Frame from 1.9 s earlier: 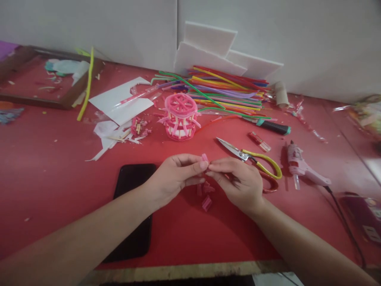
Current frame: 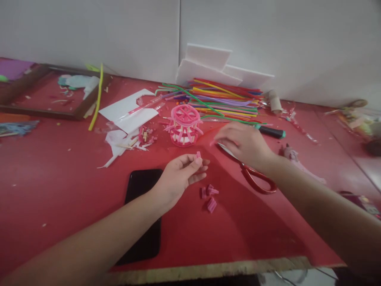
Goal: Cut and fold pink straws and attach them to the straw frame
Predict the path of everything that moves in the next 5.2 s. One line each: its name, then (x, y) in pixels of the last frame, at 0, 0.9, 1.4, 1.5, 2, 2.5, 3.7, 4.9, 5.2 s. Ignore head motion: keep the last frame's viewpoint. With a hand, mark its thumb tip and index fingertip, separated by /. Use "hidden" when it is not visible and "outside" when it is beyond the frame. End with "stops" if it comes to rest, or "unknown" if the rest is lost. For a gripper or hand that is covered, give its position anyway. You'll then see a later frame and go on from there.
small folded pink straw piece: (198, 156) (209, 164) (210, 165) stops
short pink straw segment: (213, 142) (214, 159) (213, 160) (213, 160) (211, 160) (210, 160) (210, 160) (206, 162) (207, 161)
left hand: (205, 158)/(202, 162) (214, 167)/(203, 170) (215, 169)/(212, 170) (216, 171)/(214, 169) (216, 171)/(216, 172) (215, 168)/(212, 174) (217, 170)/(212, 178) stops
right hand: (222, 139)/(215, 144) (210, 179)/(214, 156) (215, 175)/(214, 157) (215, 176)/(214, 157) (212, 182)/(214, 161) (213, 181)/(216, 177) (214, 177)/(215, 178) (214, 178)/(214, 183) (215, 179)/(216, 182)

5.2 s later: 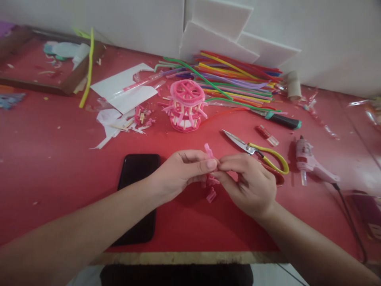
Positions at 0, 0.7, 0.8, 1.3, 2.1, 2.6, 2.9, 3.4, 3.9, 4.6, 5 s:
small folded pink straw piece: (210, 156) (204, 149) (202, 148) (208, 155) (212, 158) (213, 160) (213, 159) (212, 158) (213, 160) (212, 159) (211, 158)
short pink straw segment: (208, 149) (199, 141) (198, 140) (206, 149) (211, 151) stops
small pink straw connector: (213, 181) (211, 179) (211, 180) (220, 159) (216, 162) (217, 170) (219, 170) (218, 167) (217, 170) hidden hidden
left hand: (220, 161)/(213, 168) (211, 151)/(205, 154) (210, 149)/(205, 153) (217, 160)/(212, 163) (222, 164)/(217, 166) (222, 167)/(218, 169) (222, 165)/(218, 169) (221, 164)/(215, 169) (221, 166)/(213, 172) (221, 165)/(214, 169) (219, 165)/(215, 168)
right hand: (216, 169)/(217, 173) (216, 181)/(210, 180) (216, 181)/(210, 183) (220, 163)/(221, 157) (216, 168)/(214, 156) (215, 174)/(212, 158) (217, 174)/(211, 156) (217, 172)/(213, 157) (217, 175)/(211, 157) (216, 172)/(211, 161) (215, 169)/(212, 160)

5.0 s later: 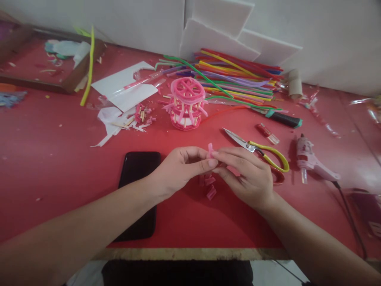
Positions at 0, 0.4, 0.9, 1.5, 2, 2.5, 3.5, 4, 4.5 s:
small folded pink straw piece: (211, 155) (212, 156) (213, 151) (208, 150) (212, 153) (210, 154) (213, 160) (214, 162) (213, 163)
short pink straw segment: (210, 149) (209, 149) (210, 143) (205, 143) (211, 146) (210, 147) (217, 155) (218, 157) (218, 158)
yellow and red handled scissors: (254, 148) (254, 148) (254, 148) (254, 148) (254, 148) (254, 148) (260, 155) hidden hidden
left hand: (219, 162)/(215, 165) (219, 162)/(213, 166) (213, 157)/(214, 154) (215, 154)/(213, 157) (220, 158)/(212, 164) (218, 158)/(211, 162) (216, 165)/(200, 153) (216, 168)/(204, 151) (216, 171)/(206, 153)
right hand: (215, 166)/(212, 157) (215, 165)/(211, 169) (215, 160)/(213, 165) (213, 164)/(210, 165) (214, 164)/(225, 170) (216, 163)/(221, 165) (264, 170)/(273, 170) unknown

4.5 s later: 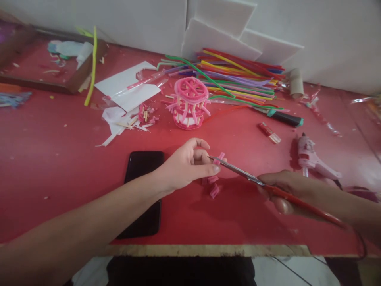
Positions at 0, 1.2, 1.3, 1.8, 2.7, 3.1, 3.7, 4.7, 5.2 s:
small folded pink straw piece: (217, 162) (216, 164) (215, 164) (213, 164) (211, 151) (215, 163) (221, 178) (222, 182) (217, 165)
yellow and red handled scissors: hidden (263, 185) (263, 185) (260, 185) (249, 148) (252, 145) stops
tiny pink straw offcut: hidden hidden hidden hidden (209, 139) (209, 139) (199, 140) (149, 108) hidden
left hand: (219, 169)/(209, 152) (219, 170)/(208, 155) (219, 170)/(208, 154) (218, 169)/(208, 155) (217, 153)/(214, 149) (218, 178)/(220, 180) (218, 179)/(221, 178) (213, 179)/(220, 180) (210, 162)/(214, 163)

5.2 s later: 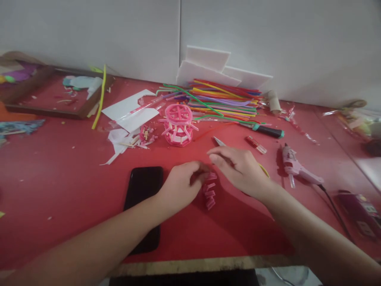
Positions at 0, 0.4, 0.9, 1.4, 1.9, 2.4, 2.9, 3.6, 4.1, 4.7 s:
pair of long pink straws: hidden hidden hidden hidden (226, 106) (256, 85) (270, 75) (201, 151) (200, 164) (213, 157)
left hand: (205, 174)/(209, 175) (203, 171)/(205, 173) (200, 176)/(208, 180) (203, 175)/(211, 180) (204, 172)/(204, 181) (203, 170)/(204, 178) (200, 165)/(203, 162) (205, 157)/(207, 165) (202, 162)/(214, 165) (210, 171)/(218, 176)
right hand: (210, 160)/(206, 160) (209, 177)/(207, 181) (225, 116)/(223, 117) (211, 111)/(212, 106) (219, 114)/(220, 109) (234, 93)/(236, 89) (257, 73)/(258, 85) (200, 138)/(201, 140) (208, 145)/(210, 154) (224, 127)/(226, 139)

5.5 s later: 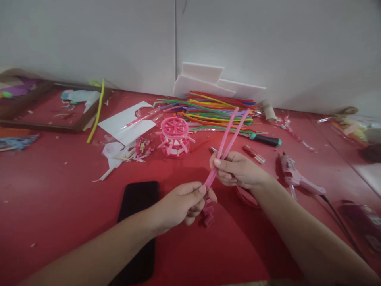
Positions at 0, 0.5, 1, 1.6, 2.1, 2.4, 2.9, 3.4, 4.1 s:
pair of long pink straws: (221, 156) (230, 158) (233, 157) (232, 152) (191, 152) (191, 150) (196, 150) (194, 150) (197, 151)
left hand: (208, 186)/(211, 202) (205, 184)/(202, 197) (207, 185)/(208, 198) (209, 183)/(209, 198) (195, 171)/(197, 174) (195, 172)/(196, 175) (199, 170)/(207, 169) (209, 182)/(208, 180) (211, 186)/(207, 186)
right hand: (212, 161)/(212, 168) (253, 124)/(252, 130) (258, 121)/(258, 130) (258, 112)/(256, 126) (201, 218)/(201, 209) (198, 220)/(197, 212) (207, 213)/(199, 212) (209, 211)/(202, 207) (208, 212)/(203, 212)

